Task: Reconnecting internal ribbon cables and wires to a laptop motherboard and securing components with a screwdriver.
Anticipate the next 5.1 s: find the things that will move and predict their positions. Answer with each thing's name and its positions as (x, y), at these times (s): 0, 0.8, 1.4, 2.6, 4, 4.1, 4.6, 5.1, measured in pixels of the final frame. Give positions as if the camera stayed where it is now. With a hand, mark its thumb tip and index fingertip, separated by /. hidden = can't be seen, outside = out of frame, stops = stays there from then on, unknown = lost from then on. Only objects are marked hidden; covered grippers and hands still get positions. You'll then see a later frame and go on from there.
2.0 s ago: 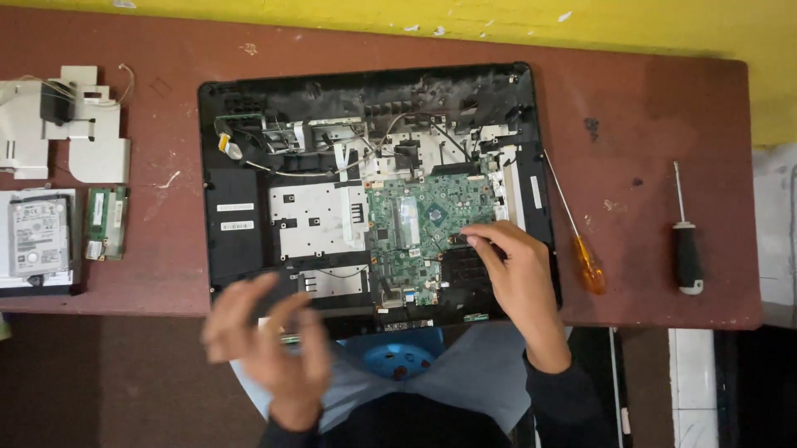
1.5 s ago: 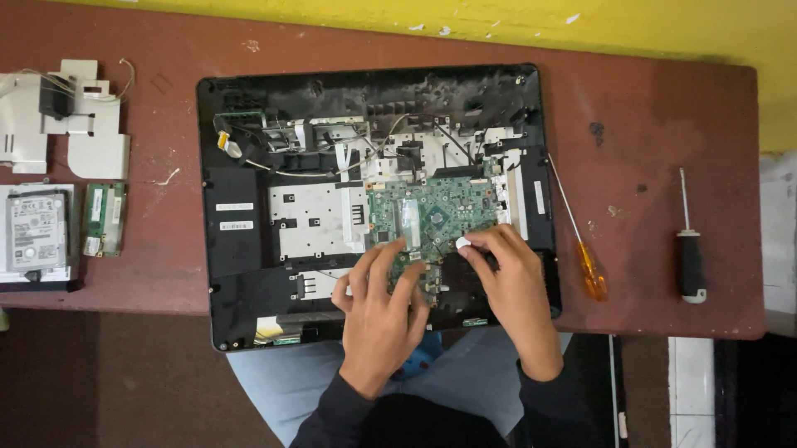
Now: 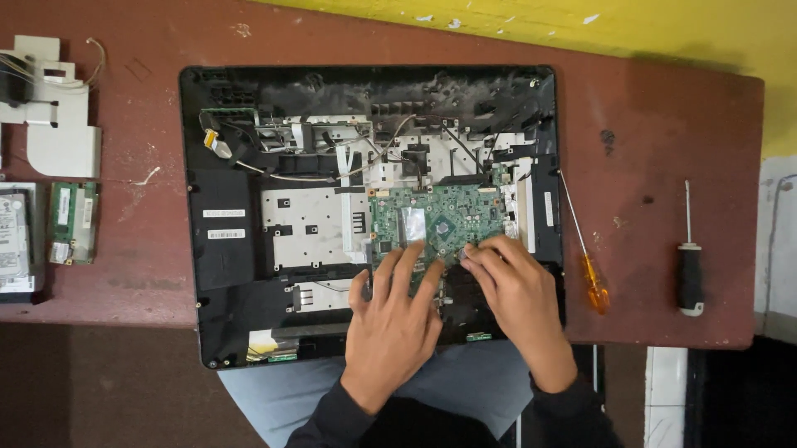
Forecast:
left hand: (431, 298)/(438, 263) (443, 291)/(459, 253) (441, 291)/(464, 256) (441, 300)/(450, 270) (417, 313)/(423, 279) stops
right hand: (464, 262)/(471, 258) (465, 265)/(475, 255) (467, 261)/(476, 258) (462, 268)/(468, 240) (465, 267)/(470, 252) (465, 265)/(470, 252) (466, 267)/(474, 253) (469, 264)/(469, 258)

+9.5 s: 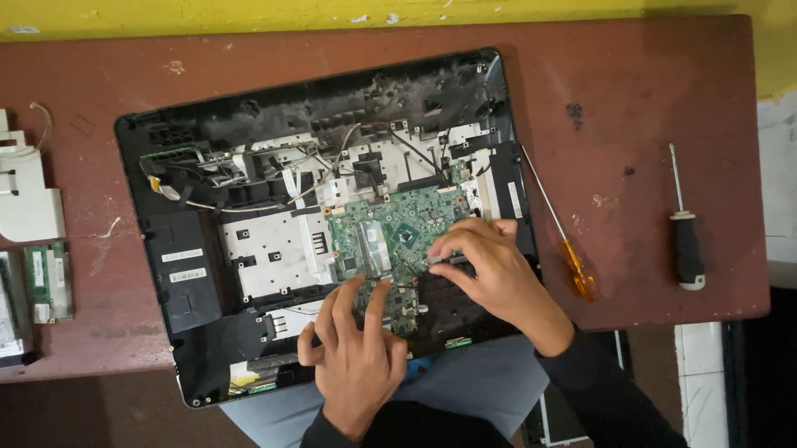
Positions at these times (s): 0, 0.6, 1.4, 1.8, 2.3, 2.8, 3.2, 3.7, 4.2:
narrow green circuit board strip: (60, 281) (60, 281) (60, 281) (60, 281) (62, 290) (60, 336) (372, 265) (514, 272) (515, 260)
left hand: (382, 325)/(387, 289) (395, 340)/(377, 287) (150, 428)/(160, 391) (189, 358)/(160, 323) (165, 388)/(147, 344) (183, 383)/(161, 341) (141, 383)/(137, 341) (182, 339)/(165, 301) (210, 350)/(164, 312)
right hand: (432, 268)/(443, 259) (433, 269)/(445, 263) (242, 329)/(228, 297) (32, 318)/(1, 310) (40, 283)/(13, 290) (27, 338)/(27, 332) (380, 286)/(363, 261) (517, 300)/(519, 274) (524, 287)/(520, 264)

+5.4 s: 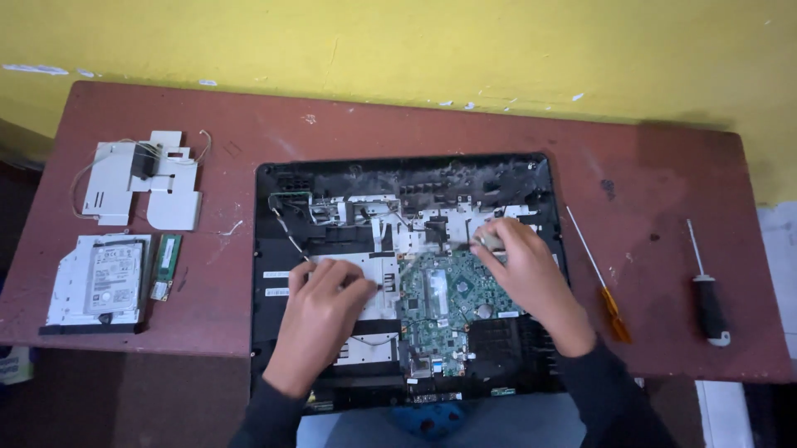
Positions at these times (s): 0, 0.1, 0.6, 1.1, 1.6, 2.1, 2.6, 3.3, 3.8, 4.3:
narrow green circuit board strip: (489, 240) (495, 266) (493, 233) (443, 209) (442, 209) (442, 208) (448, 207) stops
grey display cable with yellow-tipped connector: (308, 259) (319, 271) stops
left hand: (367, 292)/(372, 295) (368, 324)/(369, 313) (446, 278)/(448, 244) (444, 272)/(438, 251) (445, 266)/(434, 248) (443, 264)/(435, 246) (445, 265)/(434, 245) (445, 263)/(437, 242) (448, 267)/(439, 246) (448, 269)/(440, 248)
right hand: (476, 249)/(481, 242) (488, 271)/(488, 267) (483, 243)/(491, 233) (444, 214)/(439, 197) (441, 211)/(439, 200) (443, 211)/(438, 198) (472, 213)/(469, 187) (480, 212)/(487, 198) (623, 271)/(632, 253) (604, 303)/(615, 288)

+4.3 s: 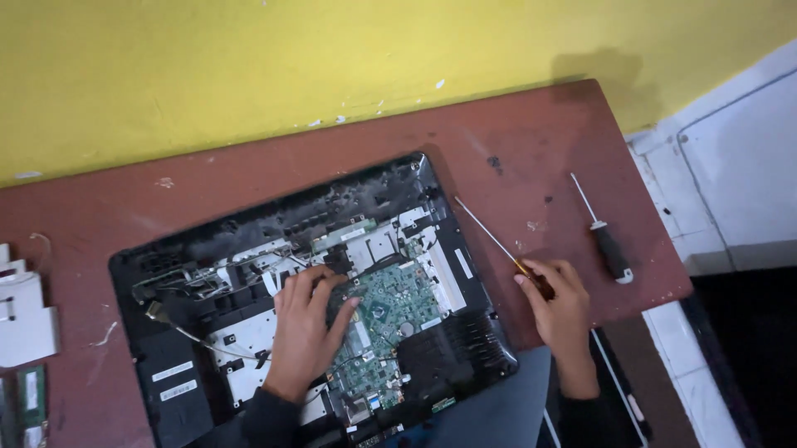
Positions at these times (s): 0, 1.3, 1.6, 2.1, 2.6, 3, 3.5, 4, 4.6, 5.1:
orange-handled screwdriver: (514, 260) (631, 249) stops
left hand: (356, 302)/(343, 281) (525, 212)/(527, 204) (529, 209)/(538, 202) (528, 204)/(532, 199) (532, 213)/(540, 203) (539, 196)/(544, 206) (497, 179)/(497, 168) (476, 177)/(488, 166) (460, 164)/(468, 168) (481, 178)/(488, 168)
right hand: (520, 280)/(526, 262) (623, 271)/(638, 264) stops

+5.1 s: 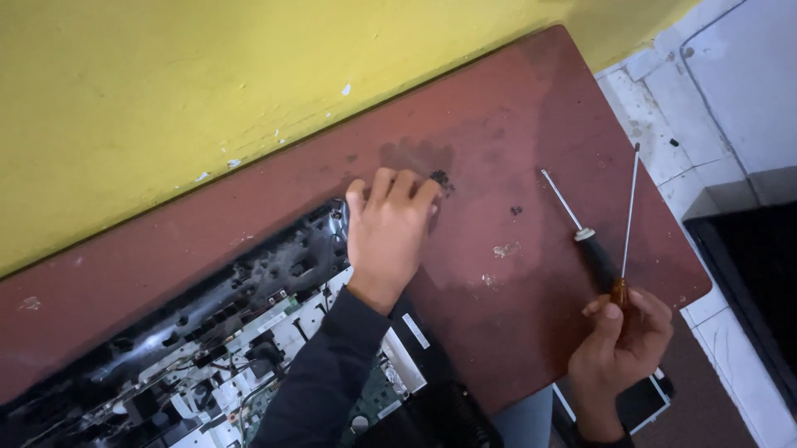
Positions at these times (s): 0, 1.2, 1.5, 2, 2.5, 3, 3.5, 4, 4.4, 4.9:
orange-handled screwdriver: (623, 275) (619, 278) (616, 278) (615, 273) (601, 292) (580, 298) (582, 291) (403, 342) (390, 324) (388, 331)
tiny dark screw: hidden hidden hidden (424, 383) outside (246, 428) (250, 404) (250, 407) (244, 412) (245, 415)
left hand: (424, 210)/(428, 199) (426, 211)/(434, 212) (475, 213)/(475, 220) (436, 379)/(441, 389) outside (250, 422)/(229, 437) (258, 402)/(217, 405) (255, 402)/(212, 408) (252, 404)/(208, 419) (248, 405)/(208, 419)
right hand: (620, 305)/(631, 296) (617, 309)/(630, 297) (616, 309)/(628, 297) (612, 304)/(623, 293) (603, 326)/(614, 313) (587, 322)/(599, 313) (588, 322)/(617, 327) (445, 341)/(477, 293) (434, 322)/(468, 267) (432, 330)/(470, 274)

